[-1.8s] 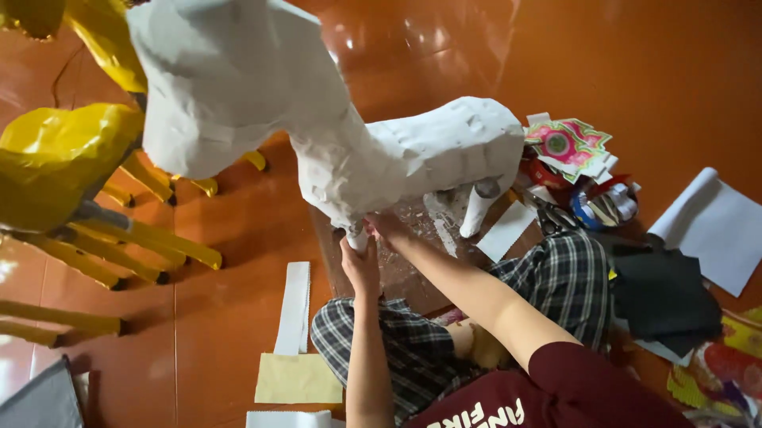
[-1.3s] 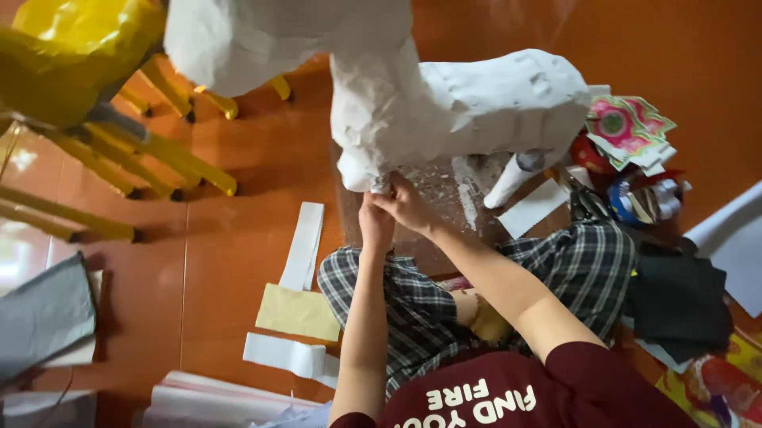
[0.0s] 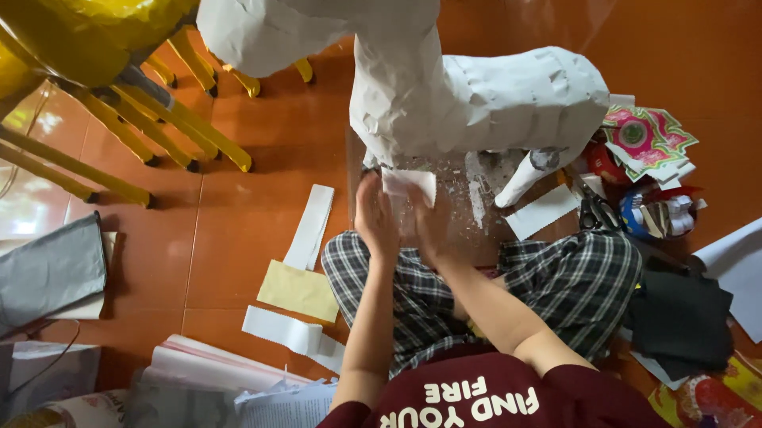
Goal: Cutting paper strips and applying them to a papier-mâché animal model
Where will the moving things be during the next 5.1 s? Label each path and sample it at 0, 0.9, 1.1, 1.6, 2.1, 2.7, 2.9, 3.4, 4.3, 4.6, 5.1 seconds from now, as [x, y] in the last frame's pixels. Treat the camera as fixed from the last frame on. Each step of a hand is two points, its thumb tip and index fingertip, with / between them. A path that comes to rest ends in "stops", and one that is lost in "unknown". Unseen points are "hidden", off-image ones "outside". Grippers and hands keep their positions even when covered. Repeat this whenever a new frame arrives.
long white paper strip: [295, 335] [295, 335] [295, 335] [295, 335] [295, 335] [295, 335] [295, 335] [295, 335] [277, 346] [272, 350] [280, 344]
small white paper patch: [408, 185] [392, 180] [394, 185] [394, 182] [392, 189] hidden hidden hidden hidden hidden hidden
left hand: [387, 193]/[383, 179] [411, 178]/[394, 181] [409, 183]/[398, 183] [408, 182]/[391, 173] [391, 191]/[382, 165] [409, 173]/[404, 166] [406, 167]/[370, 152] [376, 242]/[351, 226] [283, 347]/[268, 365] [270, 350]/[252, 368] [275, 344]/[269, 358]
right hand: [411, 190]/[414, 189] [386, 199]/[393, 176] [380, 201]/[390, 192] [380, 184]/[397, 185] [382, 204]/[390, 198] [370, 214]/[369, 204] [370, 218]/[374, 200] [445, 255]/[448, 241] [460, 249]/[463, 255] [465, 252]/[467, 256] [469, 253]/[471, 253]

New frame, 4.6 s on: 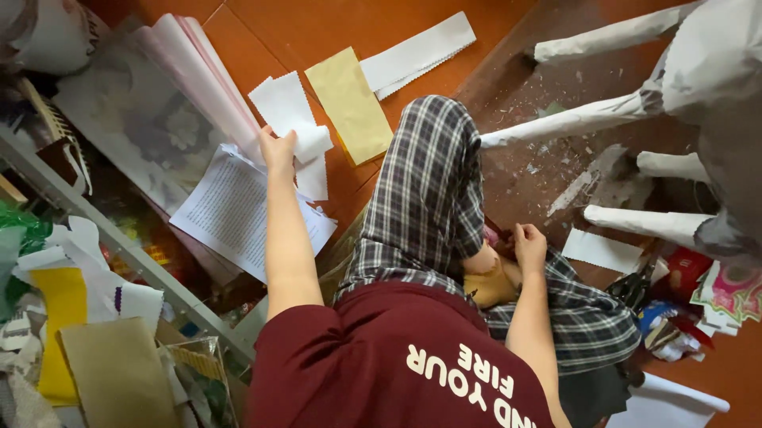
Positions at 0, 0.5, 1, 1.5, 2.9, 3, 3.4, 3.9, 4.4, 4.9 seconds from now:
black pinking shears: [631, 285] [631, 285] [631, 285] [631, 285] [667, 291] [679, 303] [605, 333] [577, 334] [571, 315] [568, 245]
long white paper strip: [298, 131] [311, 134] [334, 145] [576, 259] [574, 233] [574, 232] [638, 243] [602, 265] [590, 278] [579, 249]
left hand: [296, 129]/[268, 126] [305, 128]/[291, 134] [328, 128]/[313, 124] [526, 214]/[539, 209] [570, 180]/[579, 179] [576, 184]/[577, 180] [621, 225]/[631, 206] [594, 248]/[609, 231] [585, 271]/[594, 259] [573, 244]/[577, 231]
right hand: [517, 225]/[513, 229] [522, 231]/[521, 232] [549, 235]/[544, 237] [546, 237]/[558, 235] [663, 304]/[711, 294] [673, 320]/[719, 314] [579, 371]/[623, 325] [561, 384]/[587, 310] [573, 373]/[560, 302] [545, 250]/[570, 235]

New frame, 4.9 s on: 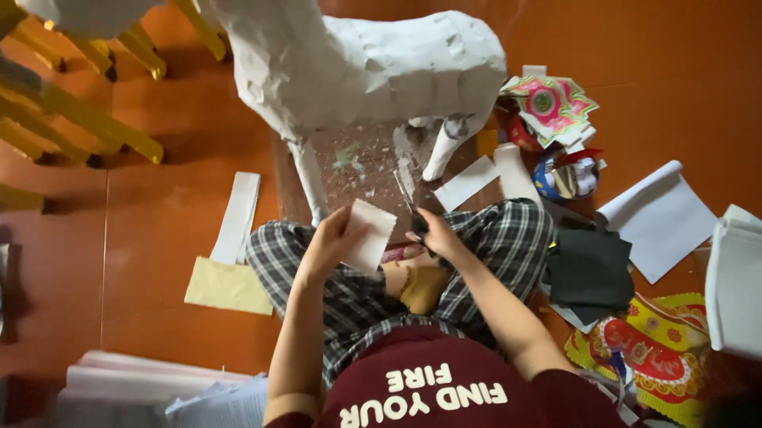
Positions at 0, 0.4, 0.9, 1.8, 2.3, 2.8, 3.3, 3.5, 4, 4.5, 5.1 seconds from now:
black pinking shears: [416, 216] [420, 205] [420, 205] [420, 205] [420, 205] [420, 199] [381, 270] [347, 308] [319, 307] [326, 300] [320, 299]
long white paper strip: [367, 235] [354, 241] [349, 236] [255, 346] [219, 319] stops
white zigzag-edged paper piece: hidden hidden hidden [382, 256] [368, 282] [303, 269] [302, 262] [303, 260] [301, 259] [289, 269] [288, 272]
left hand: [368, 234]/[366, 224] [340, 231]/[345, 229] [348, 255]/[360, 252] [259, 341]/[228, 343] [340, 284]/[333, 256] [290, 280]/[277, 278] [278, 276]/[274, 281] [276, 275]/[273, 278] [273, 280]/[272, 281] [255, 291]/[251, 291] [257, 296]/[249, 296]
right hand: [408, 235]/[410, 210] [389, 227]/[383, 216] [375, 241]/[365, 239] [384, 251]/[385, 231] [376, 279]/[354, 257] [417, 217]/[419, 189] [382, 257]/[379, 285] [363, 312]/[351, 312] [320, 328]/[312, 311] [324, 318]/[320, 303] [319, 321]/[315, 305]

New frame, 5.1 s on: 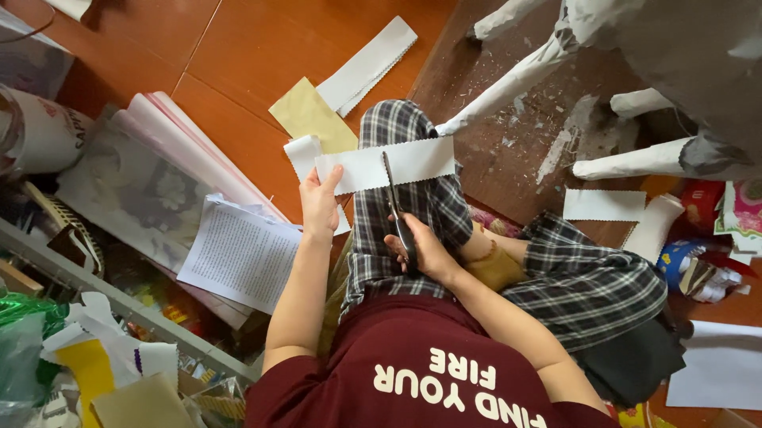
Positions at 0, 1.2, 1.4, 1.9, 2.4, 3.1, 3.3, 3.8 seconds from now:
white zigzag-edged paper piece: [383, 165] [379, 166] [375, 167] [347, 177] [333, 160] [356, 168] [360, 174] [340, 183]
left hand: [342, 165]/[334, 159] [337, 176]/[330, 160] [340, 175]/[331, 161] [334, 175]/[326, 162] [317, 166]/[308, 154] [348, 169]/[341, 159] [356, 173]/[349, 164] [344, 180]/[341, 170]
right hand: [384, 237]/[387, 216] [380, 226]/[384, 203] [379, 228]/[383, 205] [378, 231]/[377, 206] [380, 230]/[377, 202] [374, 251]/[380, 213] [375, 253]/[379, 213] [380, 241]/[386, 211]

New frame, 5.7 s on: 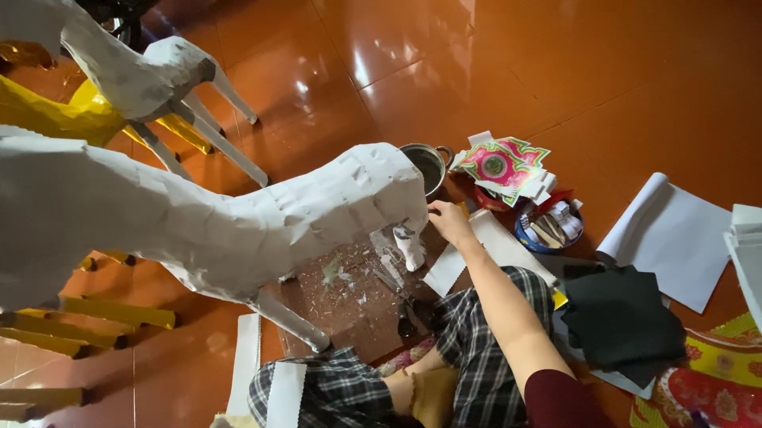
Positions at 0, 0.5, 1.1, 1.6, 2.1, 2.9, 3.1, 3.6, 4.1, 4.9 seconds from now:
thin glue brush: [431, 210] [431, 207] [464, 167] [397, 312] [373, 343] [379, 336] [382, 333] [393, 313] [460, 199] hidden
white zigzag-edged paper piece: hidden hidden [290, 396] [320, 338] [341, 340] [317, 336] [332, 335] [352, 336] [357, 340] [335, 344]
right hand: [428, 216]/[424, 207] [436, 204]/[429, 202] [465, 199]/[464, 196] [446, 338]/[431, 327] [425, 371]/[407, 359] [429, 369]/[413, 356] [428, 362]/[412, 350] [437, 345]/[424, 331] [472, 209]/[466, 201] [343, 327]/[339, 329]

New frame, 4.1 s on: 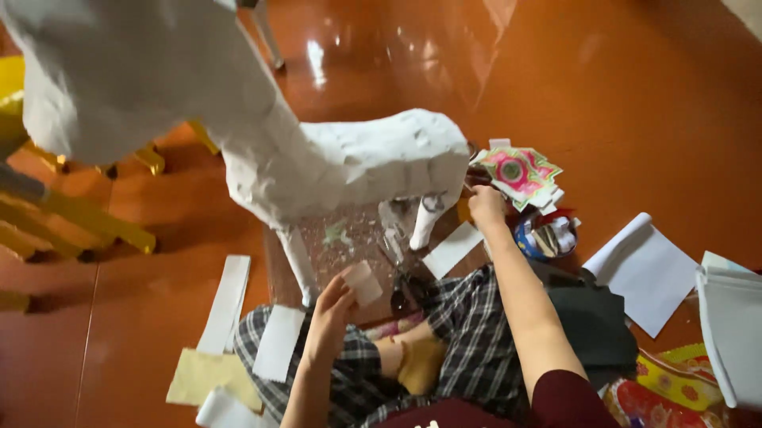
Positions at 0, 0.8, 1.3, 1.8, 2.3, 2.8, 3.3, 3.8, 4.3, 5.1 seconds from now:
white papier-mâché horse: [327, 166] [327, 166] [327, 166] [327, 166] [327, 166] [327, 166] [327, 166] [327, 166] [342, 173] [385, 141]
white zigzag-edged paper piece: [362, 284] [350, 276] [302, 227] [297, 229] [304, 229] hidden hidden hidden hidden hidden
left hand: [351, 294]/[354, 270] [333, 294]/[338, 280] [314, 232]/[233, 215] [300, 229]/[233, 208] [301, 226]/[241, 207] [296, 225]/[246, 204] [296, 226]/[248, 206] [302, 235]/[250, 212] [324, 294]/[308, 269] [283, 249]/[267, 233]
right hand: [477, 198]/[472, 191] [359, 262]/[356, 263] [313, 217]/[312, 219] [300, 216]/[313, 170] [322, 252]/[315, 255] [325, 249]/[324, 254] [325, 253]/[325, 253] [329, 265]/[341, 274] [433, 255]/[446, 243] [400, 247]/[409, 235]

